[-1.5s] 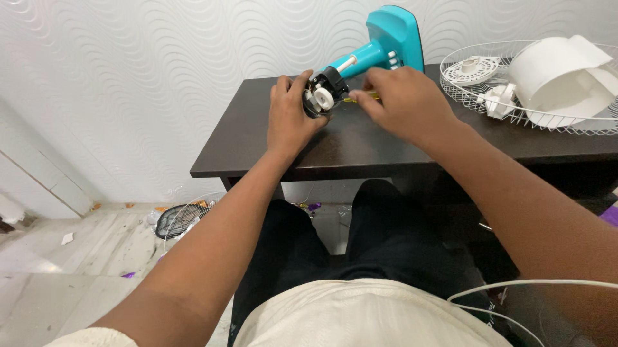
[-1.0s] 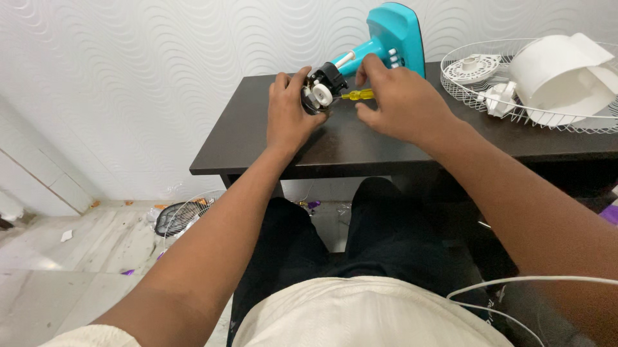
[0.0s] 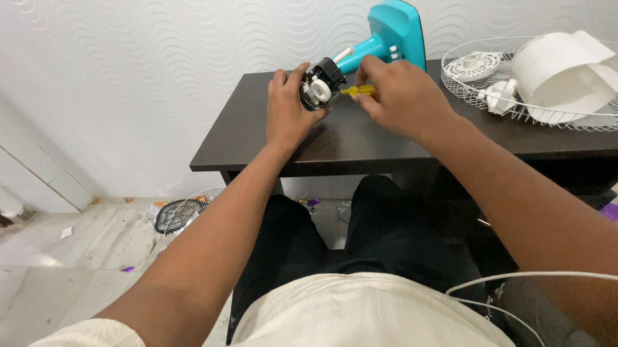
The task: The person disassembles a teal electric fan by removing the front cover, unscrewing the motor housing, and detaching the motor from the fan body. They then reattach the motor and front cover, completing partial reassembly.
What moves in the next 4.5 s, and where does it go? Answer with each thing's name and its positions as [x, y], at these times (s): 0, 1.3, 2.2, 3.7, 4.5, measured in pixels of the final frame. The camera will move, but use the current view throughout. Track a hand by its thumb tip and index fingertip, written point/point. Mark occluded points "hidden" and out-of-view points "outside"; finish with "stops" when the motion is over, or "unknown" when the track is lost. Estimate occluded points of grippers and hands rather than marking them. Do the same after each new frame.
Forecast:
teal fan body with exposed motor: [360, 54] [343, 57] [361, 43] [358, 53] [356, 56]
yellow screwdriver: [359, 91] [338, 75] [341, 80] [344, 93] [363, 113]
right hand: [356, 96]/[367, 81] [340, 69]/[336, 51] [347, 84]/[349, 75] [346, 92]/[367, 91] [358, 116]/[371, 114]

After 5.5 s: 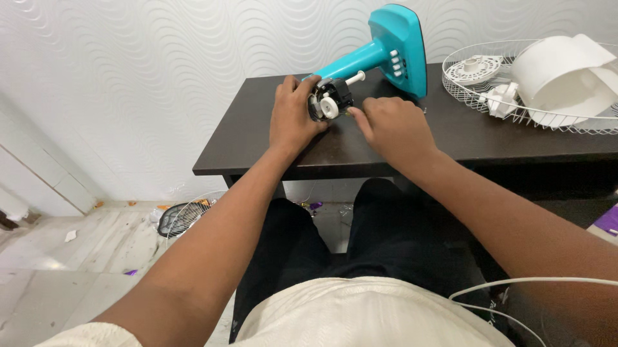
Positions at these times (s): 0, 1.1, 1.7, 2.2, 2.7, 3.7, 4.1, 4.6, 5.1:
yellow screwdriver: [351, 113] [352, 104] [349, 103] [343, 103] [353, 108] [367, 125] [367, 123] [419, 106] [443, 96]
left hand: [327, 125]/[318, 78] [324, 116]/[307, 72] [324, 117]/[306, 72] [322, 116]/[304, 71] [322, 117]/[309, 75] [329, 126]/[321, 83] [329, 126]/[321, 82] [331, 125]/[323, 83] [328, 126]/[324, 76]
right hand: [350, 113]/[371, 118] [345, 111]/[362, 100] [342, 109]/[352, 93] [343, 111]/[350, 101] [342, 109]/[361, 121] [352, 123]/[353, 119] [351, 120]/[354, 124] [410, 133]/[428, 109] [424, 114]/[435, 108]

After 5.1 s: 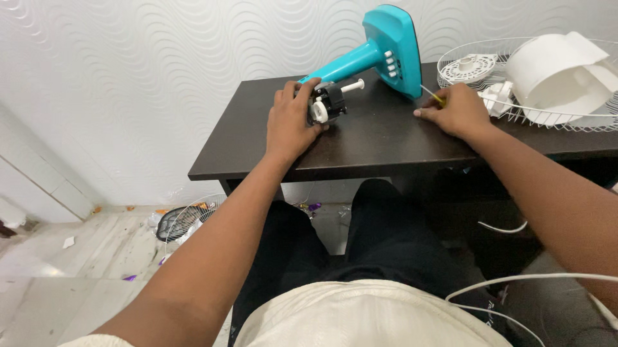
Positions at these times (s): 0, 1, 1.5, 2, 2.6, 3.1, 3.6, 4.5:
yellow screwdriver: [436, 97] [370, 101] [359, 84] [356, 81] [355, 86] [349, 85] [350, 81] [358, 103]
small metal screw: [417, 111] [343, 103] [328, 81] [328, 87] [325, 90] hidden hidden hidden
left hand: [323, 129]/[318, 79] [326, 105]/[291, 65] [327, 107]/[294, 65] [327, 107]/[297, 64] [326, 109]/[296, 64] stops
right hand: [418, 115]/[429, 109] [344, 104]/[346, 106] [330, 83]/[332, 85] [328, 86]/[328, 80] [325, 90]/[329, 87] [326, 92]/[331, 93] [327, 90]/[333, 92] [357, 100]/[349, 102]

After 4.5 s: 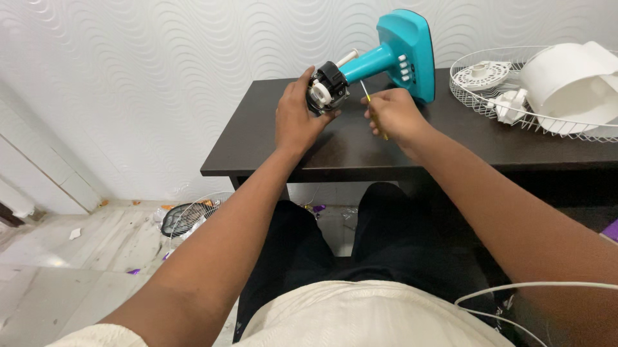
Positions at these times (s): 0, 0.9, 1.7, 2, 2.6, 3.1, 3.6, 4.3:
yellow screwdriver: [371, 104] [371, 106] [366, 98] stops
right hand: [370, 101]/[361, 103] [363, 106]/[364, 99] [359, 100]/[377, 107] [363, 107]/[373, 91] [360, 100]/[373, 95] stops

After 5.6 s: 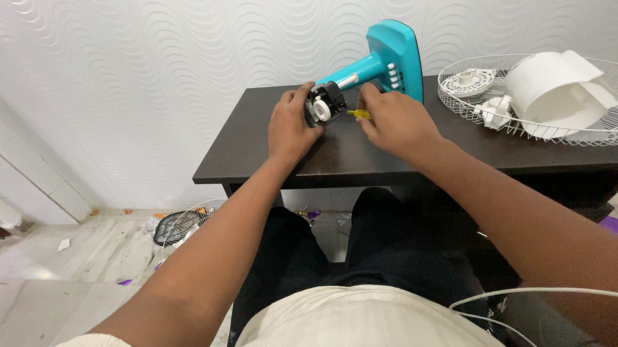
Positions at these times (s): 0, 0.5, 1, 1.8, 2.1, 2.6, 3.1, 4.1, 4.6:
teal fan body with exposed motor: [357, 72] [358, 73] [356, 71] [346, 75] [344, 74] [353, 74] stops
yellow screwdriver: [360, 114] [360, 115] [359, 111] [351, 85] [351, 90] [363, 114] [367, 120] [374, 123] [380, 125]
left hand: [320, 127]/[312, 82] [324, 128]/[313, 83] [322, 128]/[315, 82] [327, 122]/[304, 77] [328, 126]/[308, 79] [327, 133]/[319, 89] stops
right hand: [357, 119]/[369, 108] [361, 121]/[366, 107] [353, 117]/[363, 98] [344, 93]/[361, 88] [347, 98]/[358, 86] [357, 119]/[370, 117] [364, 124]/[373, 126] [365, 120]/[375, 127] [382, 123]/[382, 133]

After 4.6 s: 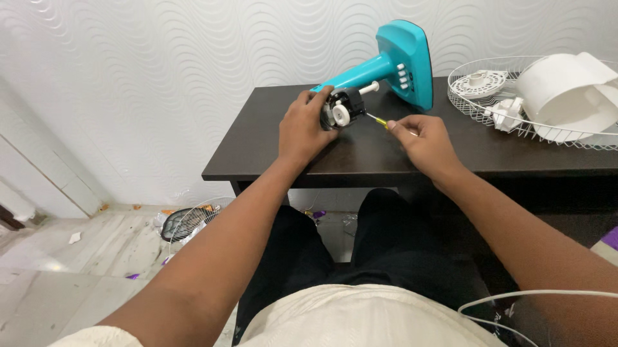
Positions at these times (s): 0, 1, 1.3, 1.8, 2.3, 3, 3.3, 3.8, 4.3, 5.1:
yellow screwdriver: [388, 125] [367, 107] [366, 107] [364, 113] [381, 118] [380, 103] [373, 103] [376, 126] [395, 112] [366, 96]
right hand: [390, 123]/[390, 134] [366, 114]/[362, 104] [364, 115]/[362, 105] [363, 118]/[366, 116] [376, 115]/[375, 112] [373, 110]/[373, 100] [385, 106]/[371, 98] [378, 132]/[373, 123] [390, 113]/[389, 109] [371, 100]/[360, 92]

